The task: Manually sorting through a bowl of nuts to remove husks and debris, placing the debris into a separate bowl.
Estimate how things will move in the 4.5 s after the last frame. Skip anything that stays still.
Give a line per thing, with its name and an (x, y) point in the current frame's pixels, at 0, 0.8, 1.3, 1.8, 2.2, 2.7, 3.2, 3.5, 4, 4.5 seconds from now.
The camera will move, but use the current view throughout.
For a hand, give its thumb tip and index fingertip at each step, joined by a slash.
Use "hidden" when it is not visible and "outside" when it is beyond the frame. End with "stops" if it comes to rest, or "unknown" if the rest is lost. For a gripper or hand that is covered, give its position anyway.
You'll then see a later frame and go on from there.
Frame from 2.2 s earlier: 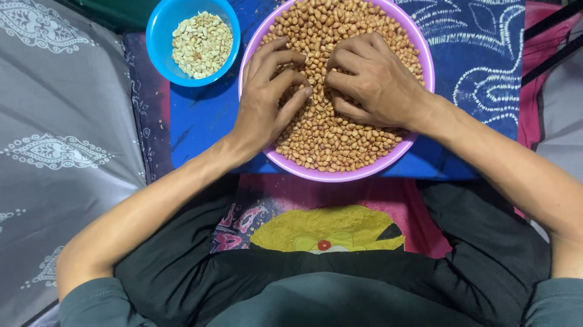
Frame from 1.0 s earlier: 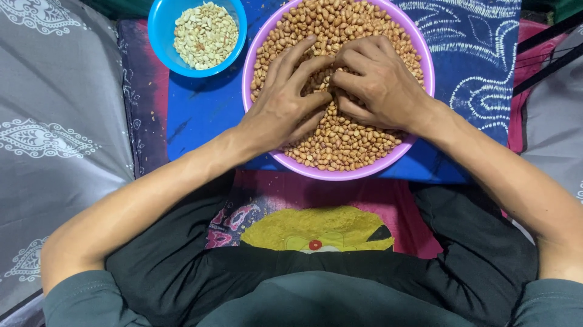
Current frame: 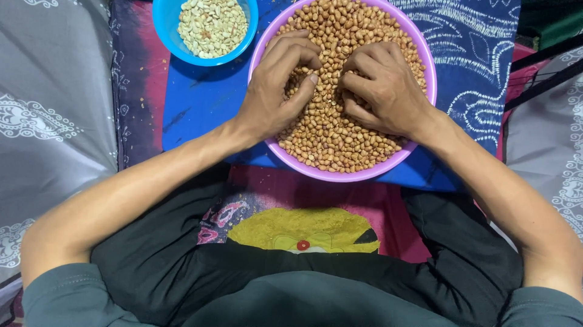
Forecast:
brown peanuts: (337, 89) (354, 81) (331, 90) (339, 86) (343, 85) (346, 89) (348, 92) (349, 92) (349, 94) (344, 94)
left hand: (311, 80)/(316, 69) (286, 59)/(301, 44) (280, 59)/(296, 48) (276, 51)/(297, 41) (326, 91)/(328, 86) (337, 91)/(335, 87) (345, 96)/(342, 96) (342, 85)/(337, 85) (332, 103)/(332, 95) (330, 97)/(327, 96)
right hand: (343, 99)/(352, 89) (293, 133)/(284, 111) (350, 121)/(343, 105) (360, 121)/(355, 109) (367, 119)/(359, 104) (370, 121)/(361, 107) (369, 127)/(359, 113) (369, 126)/(360, 112) (369, 127)/(358, 112) (366, 126)/(355, 111)

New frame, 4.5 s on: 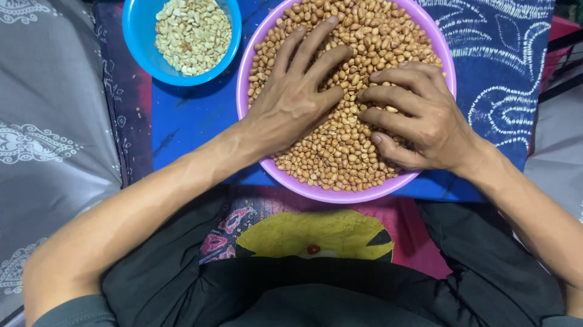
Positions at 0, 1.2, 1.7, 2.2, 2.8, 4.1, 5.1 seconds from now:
brown peanuts: (348, 94) (347, 94) (336, 99) (350, 72) (346, 93) (342, 105) (356, 104)
left hand: (333, 96)/(328, 96) (341, 83)/(326, 86) (294, 52)/(310, 72) (294, 52)/(304, 68) (290, 49)/(303, 53) (296, 134)/(293, 128) (308, 102)/(312, 87)
right hand: (372, 132)/(360, 115) (373, 131)/(362, 112) (358, 129)/(352, 111) (311, 109)/(303, 93) (357, 37)/(345, 33) (371, 146)/(361, 131) (436, 80)/(423, 49)

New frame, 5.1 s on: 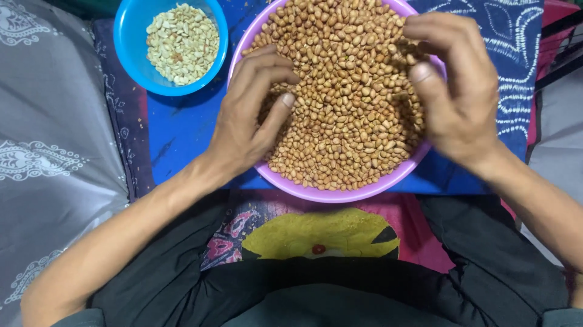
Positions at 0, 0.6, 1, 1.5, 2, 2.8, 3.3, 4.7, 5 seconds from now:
left hand: (292, 96)/(296, 80) (348, 126)/(311, 41) (305, 83)/(300, 38) (322, 96)/(313, 44) (284, 69)/(298, 42) (321, 103)/(320, 60) (323, 101)/(319, 55) (303, 81)/(317, 61) (285, 73)/(318, 61)
right hand: (417, 63)/(404, 31) (381, 53)/(352, 44) (379, 44)/(347, 47) (354, 96)/(340, 51) (364, 66)/(338, 55) (349, 93)/(338, 63) (355, 86)/(339, 66) (343, 86)/(335, 66) (346, 82)/(337, 68)

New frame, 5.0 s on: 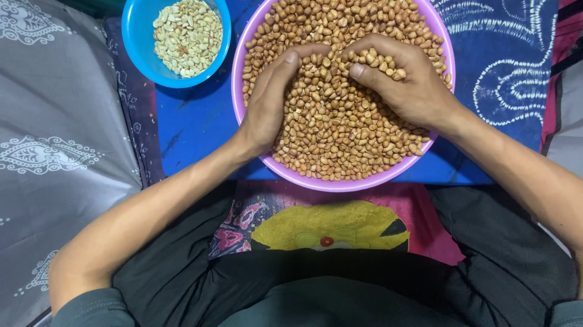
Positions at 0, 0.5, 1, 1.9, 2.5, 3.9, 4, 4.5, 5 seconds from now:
brown peanuts: (339, 84) (337, 85) (344, 90) (349, 91) (349, 88) (338, 91) (337, 91) (338, 92) (341, 95)
left hand: (291, 65)/(326, 52) (311, 111)/(323, 52) (319, 105)/(321, 38) (299, 105)/(324, 61) (308, 80)/(321, 71) (284, 78)/(315, 61) (298, 92)/(316, 62) (298, 98)/(310, 62) (308, 106)/(315, 57)
right hand: (356, 73)/(347, 58) (346, 91)/(344, 58) (349, 88)/(341, 59) (354, 80)/(341, 64) (365, 58)/(341, 53) (356, 69)/(340, 61) (356, 69)/(340, 61) (357, 71)/(339, 62) (355, 74)/(338, 64)

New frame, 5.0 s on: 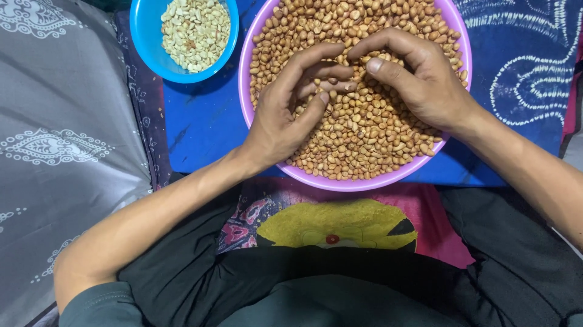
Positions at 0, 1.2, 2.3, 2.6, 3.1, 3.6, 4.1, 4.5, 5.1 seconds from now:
brown peanuts: (357, 89) (361, 84) (351, 77) (354, 76) (358, 80) (363, 83) (362, 81) (358, 81) (332, 83)
left hand: (322, 99)/(332, 48) (316, 74)/(317, 70) (184, 29)/(181, 19) (182, 21)/(179, 13) (346, 144)/(356, 143) (313, 70)/(323, 64) (308, 89)/(308, 55) (326, 125)/(330, 111) (288, 84)/(300, 52)
right hand: (373, 67)/(355, 56) (377, 70)/(360, 60) (370, 70)/(354, 60) (374, 69)/(357, 59) (374, 68)/(356, 61) (379, 60)/(359, 54) (382, 56)/(358, 55) (378, 59)/(355, 57) (367, 81)/(342, 75)

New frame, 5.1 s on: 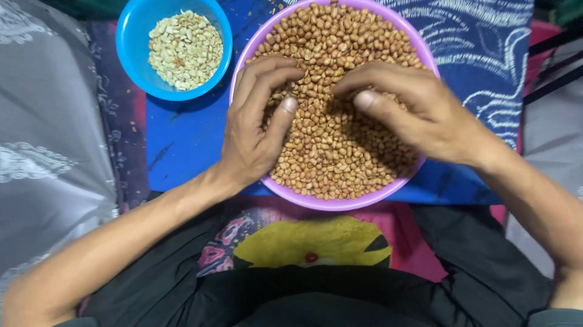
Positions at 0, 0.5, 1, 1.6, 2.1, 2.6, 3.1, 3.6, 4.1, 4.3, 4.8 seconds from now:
left hand: (292, 101)/(301, 73) (322, 102)/(315, 55) (306, 85)/(309, 56) (284, 79)/(309, 61) (304, 96)/(301, 57) (338, 129)/(321, 53) (309, 94)/(311, 60) (298, 92)/(315, 63) (287, 76)/(298, 79) (284, 77)/(296, 75) (292, 95)/(299, 71)
right hand: (364, 101)/(339, 95) (363, 91)/(357, 77) (380, 64)/(369, 75) (354, 126)/(329, 119) (384, 52)/(378, 41) (329, 118)/(331, 64) (345, 100)/(337, 64) (359, 65)/(341, 69) (361, 54)/(351, 73) (360, 57)/(350, 80) (352, 75)/(344, 89)

